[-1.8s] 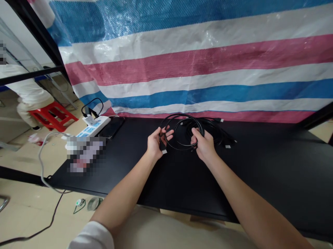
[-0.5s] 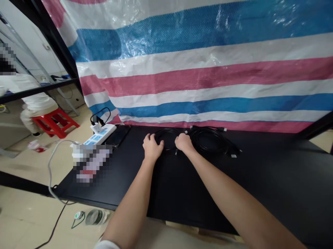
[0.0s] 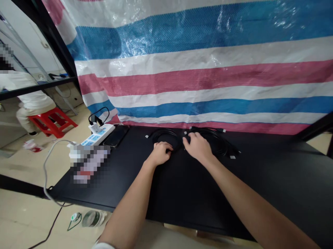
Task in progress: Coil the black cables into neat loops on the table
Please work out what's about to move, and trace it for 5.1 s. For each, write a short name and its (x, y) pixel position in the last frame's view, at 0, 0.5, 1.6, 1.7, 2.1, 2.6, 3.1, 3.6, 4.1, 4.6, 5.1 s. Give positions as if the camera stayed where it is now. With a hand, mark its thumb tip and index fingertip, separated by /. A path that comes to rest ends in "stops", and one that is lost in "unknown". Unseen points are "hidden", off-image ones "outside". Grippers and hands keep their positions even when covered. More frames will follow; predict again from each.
black cable: (165, 139) (178, 137) stops
black cable: hidden (207, 141) (208, 140) (208, 140) (202, 140) (198, 129) (195, 131) (199, 127) (203, 131) (195, 138) (191, 143)
left hand: (168, 153)/(175, 153) (173, 152)/(181, 152) (183, 144)/(181, 141) (179, 142)/(176, 141) (162, 133)/(159, 146) (143, 133)/(144, 137) (151, 135)/(151, 134) (157, 130)/(157, 132) (167, 131)/(166, 138) (176, 134)/(171, 147) (177, 137)/(173, 133)
right hand: (185, 138)/(187, 137) (221, 142)/(222, 141) (230, 134)/(223, 134) (232, 135)/(226, 135) (227, 142)/(223, 142) (251, 135)/(253, 138) (227, 137)/(232, 138) (230, 129)/(225, 137) (218, 135)/(225, 138) (233, 132)/(216, 144) (199, 141)/(200, 142)

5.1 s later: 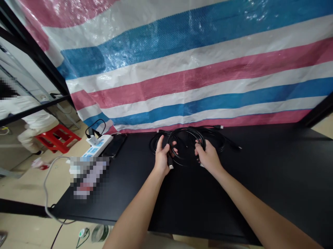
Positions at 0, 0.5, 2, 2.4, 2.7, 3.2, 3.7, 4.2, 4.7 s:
black cable: (186, 145) (170, 142) (164, 142) stops
black cable: hidden hidden (203, 138) (206, 139) (210, 135) (202, 135) (178, 133) (177, 135) (183, 131)
left hand: (171, 141)/(167, 137) (157, 140)/(153, 137) (169, 150)/(172, 147) (170, 150)/(171, 143) (166, 145)/(165, 140) (172, 144)/(173, 140) (146, 140)/(147, 139) (140, 137)/(141, 140) (142, 141)/(145, 142)
right hand: (193, 143)/(195, 143) (178, 139)/(179, 143) (214, 136)/(213, 135) (219, 141)/(221, 141) (224, 132)/(226, 132) (226, 135)/(222, 134) (221, 139)/(221, 137) (232, 133)/(236, 134) (227, 133)/(237, 133)

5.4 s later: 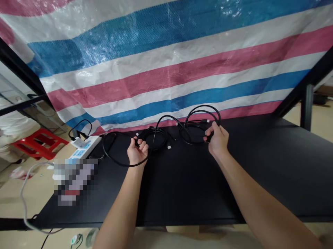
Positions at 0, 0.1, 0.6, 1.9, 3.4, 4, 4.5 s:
black cable: (171, 127) (170, 128) (179, 127) (180, 135) (166, 148) (146, 141) (145, 141)
left hand: (132, 138)/(134, 139) (135, 137)/(137, 139) (148, 138)/(147, 142) (163, 140)/(161, 141) (160, 140)/(153, 139) (143, 142)/(136, 134) (161, 150)/(161, 148)
right hand: (213, 118)/(211, 130) (203, 124)/(206, 132) (200, 121)/(203, 133) (195, 136)/(204, 140) (176, 146)/(179, 142) (159, 134)/(162, 135) (159, 135)/(160, 129)

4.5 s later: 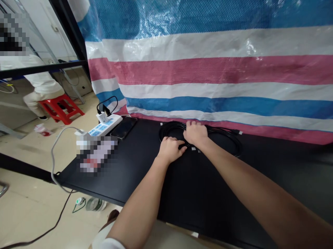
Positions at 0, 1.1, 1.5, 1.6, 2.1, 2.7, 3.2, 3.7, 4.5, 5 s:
black cable: (174, 133) (189, 135) stops
black cable: (224, 140) (224, 140) (224, 140) (224, 140) (227, 141) (244, 142) (235, 139) (206, 138) (204, 135) (219, 149)
left hand: (185, 147)/(184, 144) (188, 141)/(182, 135) (173, 133)/(172, 133) (175, 135)/(175, 134) (174, 136)/(174, 134) (206, 149)/(199, 129) (194, 132)/(186, 145) (152, 119)/(159, 137) (167, 122)/(167, 135) (163, 121)/(165, 134)
right hand: (185, 131)/(186, 125) (240, 144)/(236, 143) (238, 147)/(242, 145) (236, 147)/(239, 146) (244, 143)/(245, 145) (274, 140)/(244, 134) (267, 137)/(260, 138) unknown

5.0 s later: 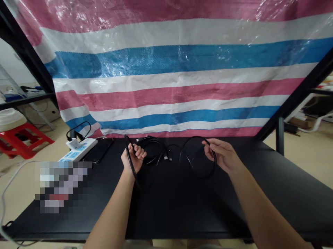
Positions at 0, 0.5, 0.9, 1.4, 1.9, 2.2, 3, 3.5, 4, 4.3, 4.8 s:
black cable: (177, 156) (187, 164) (173, 137) (175, 142) (175, 141) (177, 143) (175, 157) (173, 159) (149, 147) (150, 148) (152, 144)
left hand: (131, 141)/(134, 152) (131, 141)/(133, 151) (121, 141)/(123, 149) (135, 144)/(138, 149) (139, 146)/(143, 152) (147, 146)/(149, 152) (167, 159)/(163, 157) (168, 159)/(160, 161) (139, 146)/(135, 141) (131, 151)/(128, 148) (134, 152)/(133, 150)

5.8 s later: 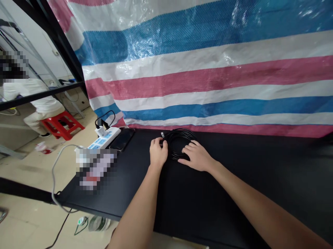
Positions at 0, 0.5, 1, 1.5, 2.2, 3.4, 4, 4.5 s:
black cable: (180, 143) (215, 144) (219, 143) (221, 139) (221, 137) (199, 135) (197, 133) (189, 140)
left hand: (164, 141)/(165, 140) (163, 142)/(164, 142) (166, 142)/(165, 141) (172, 143)/(171, 144) (197, 145)/(192, 141) (154, 131)/(157, 137) (143, 130)/(147, 135) (156, 129)/(158, 139)
right hand: (177, 160)/(181, 156) (213, 157)/(218, 157) (247, 139)/(244, 141) (238, 137)/(236, 138) (245, 141)/(238, 137) (243, 140)/(241, 140) (274, 132)/(267, 132) (210, 145)/(219, 146)

